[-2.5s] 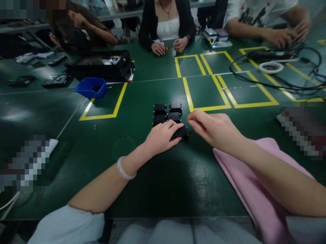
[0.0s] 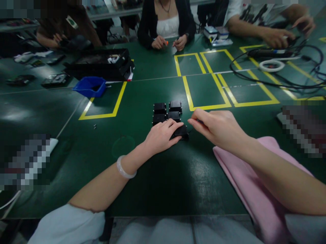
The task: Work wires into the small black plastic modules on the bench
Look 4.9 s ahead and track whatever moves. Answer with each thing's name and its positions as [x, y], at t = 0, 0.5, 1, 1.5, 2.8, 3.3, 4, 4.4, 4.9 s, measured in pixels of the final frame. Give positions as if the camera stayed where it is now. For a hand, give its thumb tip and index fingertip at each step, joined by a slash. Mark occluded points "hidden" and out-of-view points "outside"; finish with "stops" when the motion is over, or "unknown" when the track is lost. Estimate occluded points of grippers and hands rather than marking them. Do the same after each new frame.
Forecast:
right hand: [190, 122]/[194, 122] [194, 120]/[190, 116] [190, 122]/[192, 119] [191, 120]/[190, 118] [191, 121]/[192, 120] [191, 122]/[191, 121] [191, 120]/[190, 118] [192, 120]/[190, 116] [192, 122]/[191, 119]

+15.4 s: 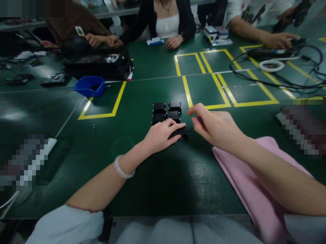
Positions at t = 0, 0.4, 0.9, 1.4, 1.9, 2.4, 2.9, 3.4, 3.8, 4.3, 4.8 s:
right hand: [194, 119]/[190, 114] [194, 120]/[189, 113] [190, 121]/[191, 118] [191, 121]/[192, 120] [193, 120]/[190, 116] [192, 121]/[190, 117] [189, 122]/[191, 119] [192, 122]/[190, 119] [194, 122]/[190, 119] [190, 125]/[190, 122] [189, 122]/[192, 120]

